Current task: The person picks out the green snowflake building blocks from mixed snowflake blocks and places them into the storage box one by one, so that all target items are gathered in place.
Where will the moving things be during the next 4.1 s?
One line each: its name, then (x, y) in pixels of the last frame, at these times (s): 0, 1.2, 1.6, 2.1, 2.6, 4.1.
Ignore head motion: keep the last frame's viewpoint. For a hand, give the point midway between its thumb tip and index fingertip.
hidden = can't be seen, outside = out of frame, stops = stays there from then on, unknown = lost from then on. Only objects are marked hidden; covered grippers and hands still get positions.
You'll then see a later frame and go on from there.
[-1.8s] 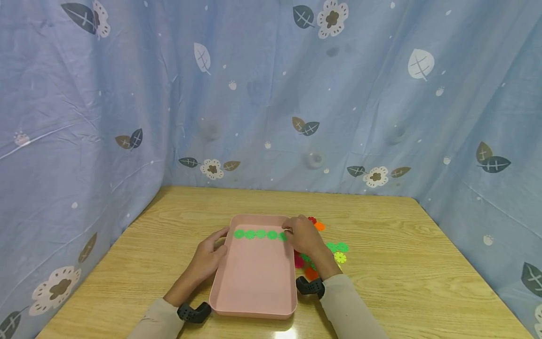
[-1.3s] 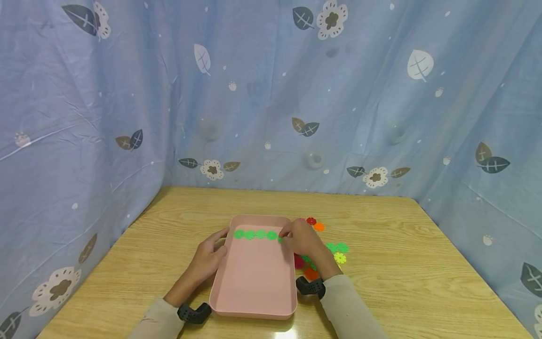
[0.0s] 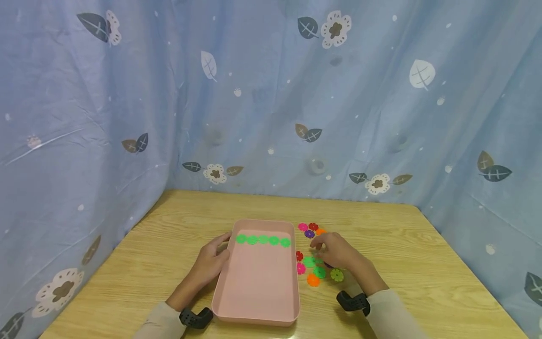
green snowflake block: hidden (301, 235) (291, 233) (267, 235) (250, 244) (240, 250)
right hand: (315, 254) (302, 237) (291, 233) (269, 236) (253, 244) (247, 245)

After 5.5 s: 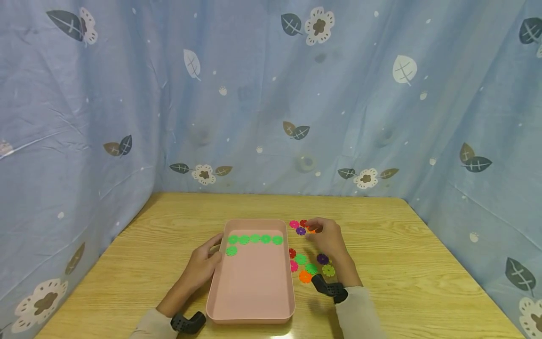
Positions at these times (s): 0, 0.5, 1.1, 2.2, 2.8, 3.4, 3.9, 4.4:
green snowflake block: (334, 250) (334, 250) (334, 249) (324, 231) (304, 224) (269, 231) (253, 240) (245, 251)
right hand: (308, 231) (330, 238) (335, 246) (323, 231) (305, 221) (270, 230) (255, 240) (250, 247)

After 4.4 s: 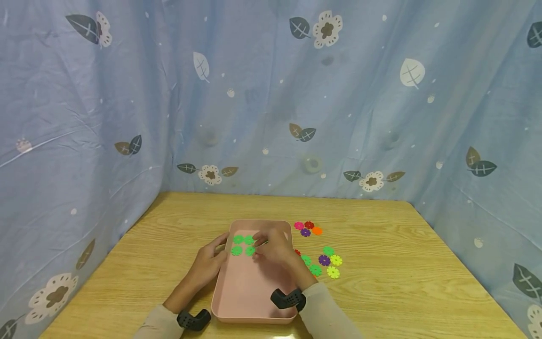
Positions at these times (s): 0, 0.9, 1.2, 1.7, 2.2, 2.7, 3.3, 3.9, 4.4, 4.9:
green snowflake block: (329, 250) (329, 250) (329, 250) (329, 250) (329, 250) (329, 250) (329, 250) (326, 250) (326, 246) (327, 235)
right hand: (255, 247) (251, 249) (253, 248) (266, 241) (297, 235) (325, 238) (328, 249) (329, 252) (329, 250) (327, 237)

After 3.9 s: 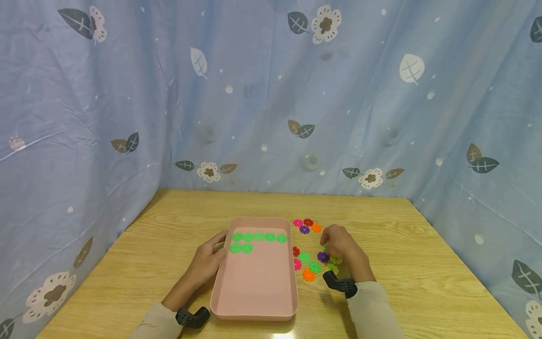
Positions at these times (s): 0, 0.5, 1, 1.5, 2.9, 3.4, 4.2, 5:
green snowflake block: (325, 248) (325, 244) (326, 232) (323, 220) (261, 233) (259, 245) stops
right hand: (328, 250) (328, 248) (326, 235) (323, 219) (265, 233) (265, 242) (264, 248) (271, 237)

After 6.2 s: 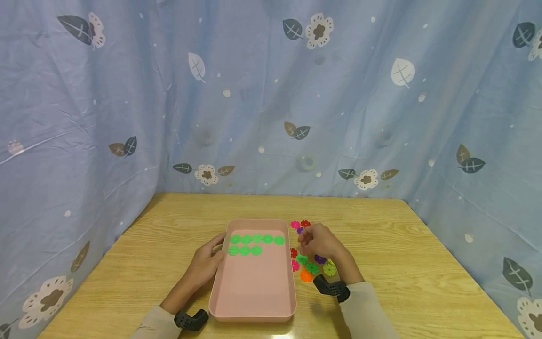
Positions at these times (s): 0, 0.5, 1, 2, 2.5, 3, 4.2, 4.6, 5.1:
green snowflake block: (302, 260) (301, 259) (302, 257) (303, 249) (294, 240) (284, 237) (269, 249) stops
right hand: (303, 250) (303, 259) (304, 260) (307, 248) (298, 239) (287, 237) (275, 244) stops

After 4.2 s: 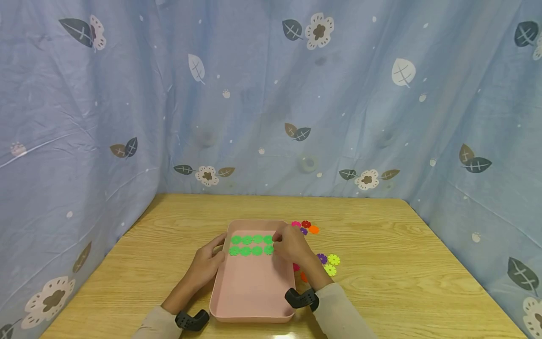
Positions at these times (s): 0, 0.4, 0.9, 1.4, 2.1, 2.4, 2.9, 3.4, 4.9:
green snowflake block: (313, 269) (313, 269) (313, 269) (313, 269) (313, 269) (313, 269) (313, 268) (310, 258) (303, 241)
right hand: (275, 244) (275, 245) (276, 243) (281, 235) (292, 238) (303, 249) (310, 261) (308, 255) (304, 240)

